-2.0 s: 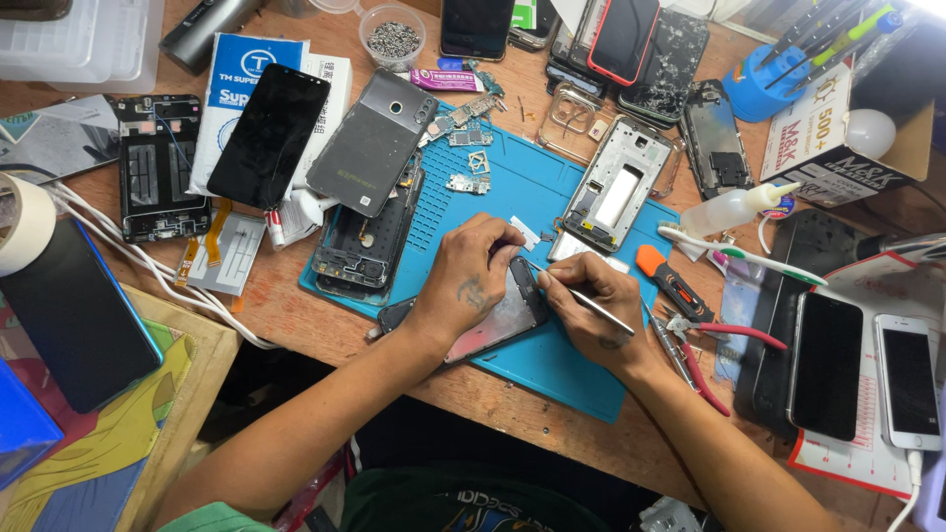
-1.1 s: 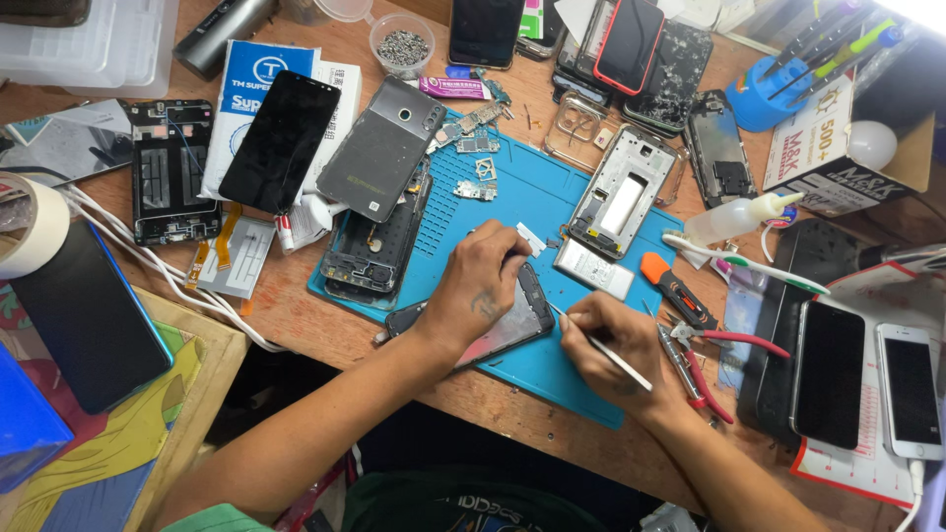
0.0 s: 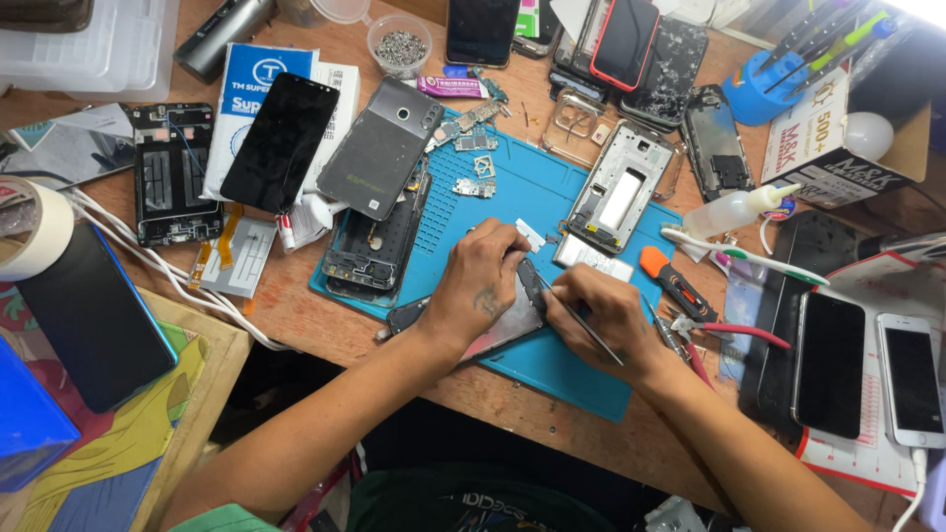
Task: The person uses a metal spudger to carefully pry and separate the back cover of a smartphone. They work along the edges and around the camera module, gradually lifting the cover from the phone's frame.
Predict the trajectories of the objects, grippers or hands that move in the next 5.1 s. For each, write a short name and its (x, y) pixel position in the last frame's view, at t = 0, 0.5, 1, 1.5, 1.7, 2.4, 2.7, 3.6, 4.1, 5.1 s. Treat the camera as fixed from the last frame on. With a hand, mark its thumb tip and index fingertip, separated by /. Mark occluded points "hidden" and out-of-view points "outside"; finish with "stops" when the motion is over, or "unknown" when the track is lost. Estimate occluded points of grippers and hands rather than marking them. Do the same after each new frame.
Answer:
dark smartphone with exposed back: (479, 319) (479, 319) (479, 317) (484, 323) (484, 323) (504, 333) (521, 338) (514, 317) (514, 306) (508, 304)
thin metal spudger: (579, 322) (589, 351) (597, 334) (629, 329) (618, 333) (626, 328) (632, 329) (639, 406) (612, 395) (615, 414)
left hand: (522, 249)/(525, 244) (520, 250)/(523, 247) (517, 243)/(519, 242) (487, 262)/(502, 273) (535, 438)/(508, 443) (485, 380)/(483, 325) (497, 378)/(467, 286) (507, 253)/(511, 236) (532, 331)/(531, 293) (531, 338)/(531, 300)
right hand: (547, 295)/(562, 297) (559, 324)/(572, 324) (560, 313)/(566, 306) (583, 316)/(595, 320) (573, 318)/(584, 320) (583, 306)/(578, 275) (580, 311)/(579, 291) (596, 369)/(576, 338) (584, 379)/(593, 374) (584, 389)/(602, 392)

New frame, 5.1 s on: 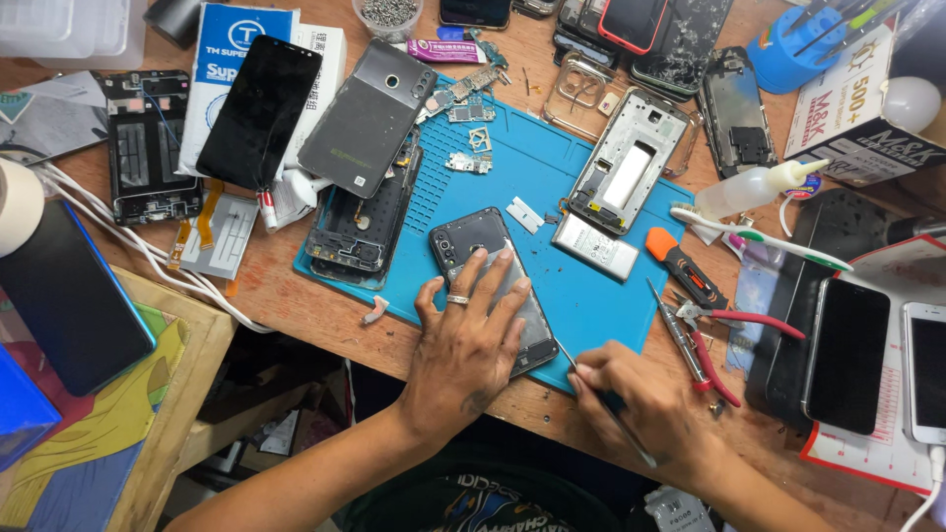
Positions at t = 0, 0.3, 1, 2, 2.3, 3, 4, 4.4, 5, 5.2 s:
thin metal spudger: (606, 405) (606, 404) (556, 292) (619, 415) (614, 411) (608, 403) (607, 392) (573, 327) (557, 287) (549, 278)
left hand: (521, 325)/(522, 285) (520, 327)/(522, 285) (518, 326)/(514, 289) (541, 352)/(522, 296) stops
right hand: (575, 378)/(594, 382) (573, 379)/(595, 381) (526, 269)/(540, 265) (586, 389)/(601, 389) (582, 385)/(598, 387) (574, 376)/(598, 384) (573, 367)/(593, 368) (537, 304)/(552, 297) (524, 273)/(537, 262) (518, 264)/(529, 253)

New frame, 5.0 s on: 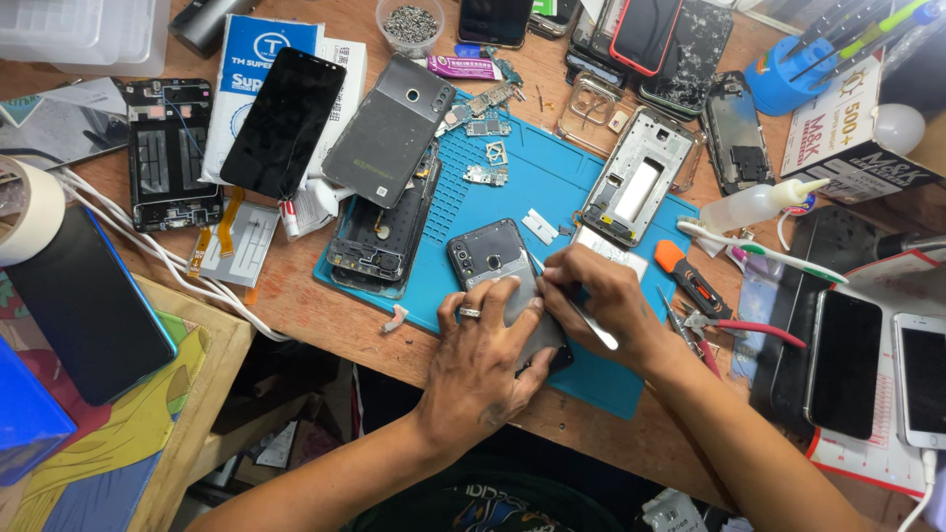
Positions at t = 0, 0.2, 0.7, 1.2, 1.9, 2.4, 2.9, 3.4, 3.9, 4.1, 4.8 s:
thin metal spudger: (573, 303) (565, 295) (569, 291) (571, 285) (575, 288) (577, 304) (596, 360) (565, 282) stops
right hand: (540, 289)/(553, 279) (535, 281)/(545, 270) (538, 273)/(544, 264) (541, 268)/(542, 255) (545, 271)/(545, 260) (546, 285)/(552, 277) (569, 337)/(577, 333) (535, 261)/(543, 250) (537, 268)/(552, 269) (539, 264)/(549, 262) (538, 267)/(546, 262)

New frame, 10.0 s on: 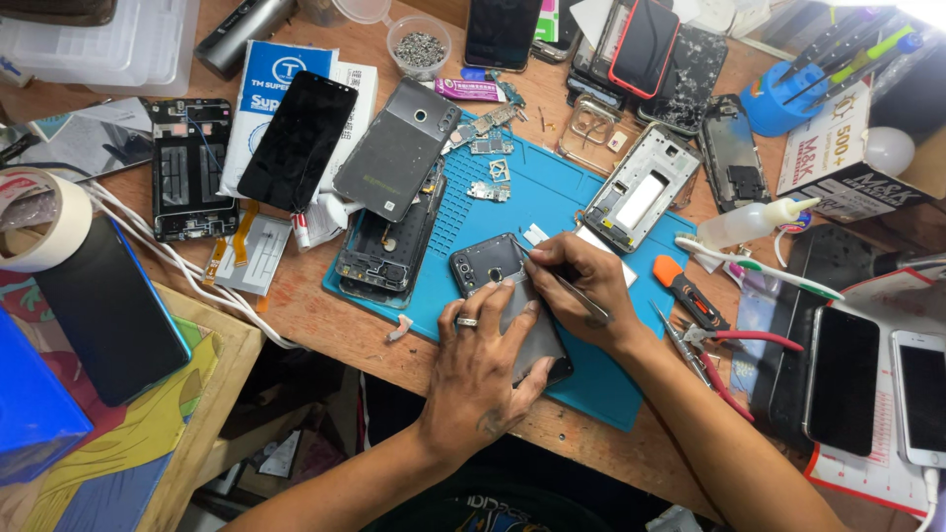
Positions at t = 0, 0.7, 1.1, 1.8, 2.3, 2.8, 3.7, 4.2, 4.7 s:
dark smartphone with exposed back: (510, 312) (509, 312) (511, 312) (500, 317) (467, 315) (459, 314) stops
thin metal spudger: (566, 285) (563, 284) (559, 283) (571, 285) (576, 301) (573, 298) (573, 295) (580, 299) (566, 293)
left hand: (550, 365)/(530, 308) (550, 364)/(530, 307) (574, 379)/(526, 309) (560, 354)/(535, 297) (514, 331)/(484, 270) (508, 317)/(471, 253) (510, 319)/(472, 248) stops
right hand: (530, 268)/(538, 263) (532, 266)/(539, 263) (529, 265)/(539, 261) (537, 265)/(538, 252) (540, 286)/(547, 281) (538, 287)/(548, 288) (532, 282)/(549, 284) (541, 285)/(559, 289) (530, 283)/(537, 279)

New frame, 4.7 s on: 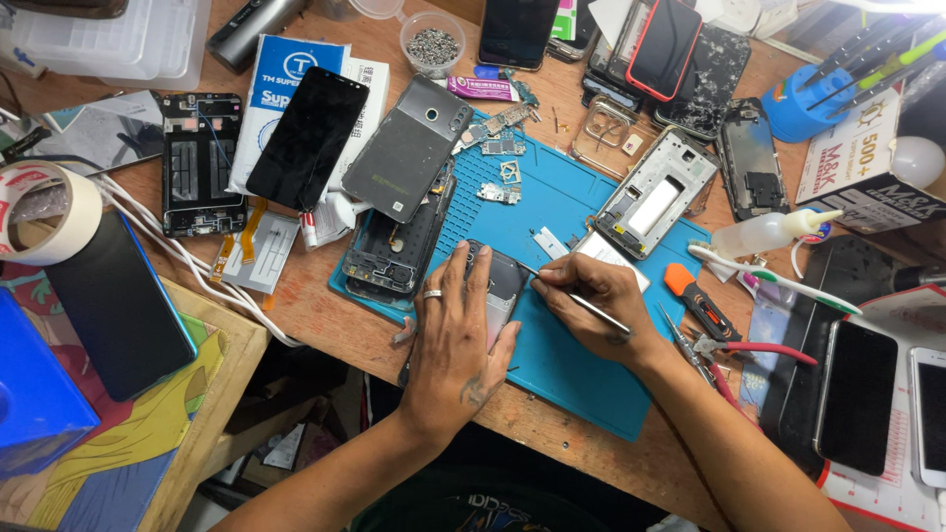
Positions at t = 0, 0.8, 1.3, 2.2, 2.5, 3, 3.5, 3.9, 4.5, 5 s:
thin metal spudger: (578, 300) (586, 305) (597, 301) (588, 296) (573, 292) stops
right hand: (541, 288)/(549, 284) (550, 289)/(562, 290) (560, 289)/(570, 289) (550, 284)/(558, 286) (537, 282)/(541, 280) (537, 280)/(545, 280) stops

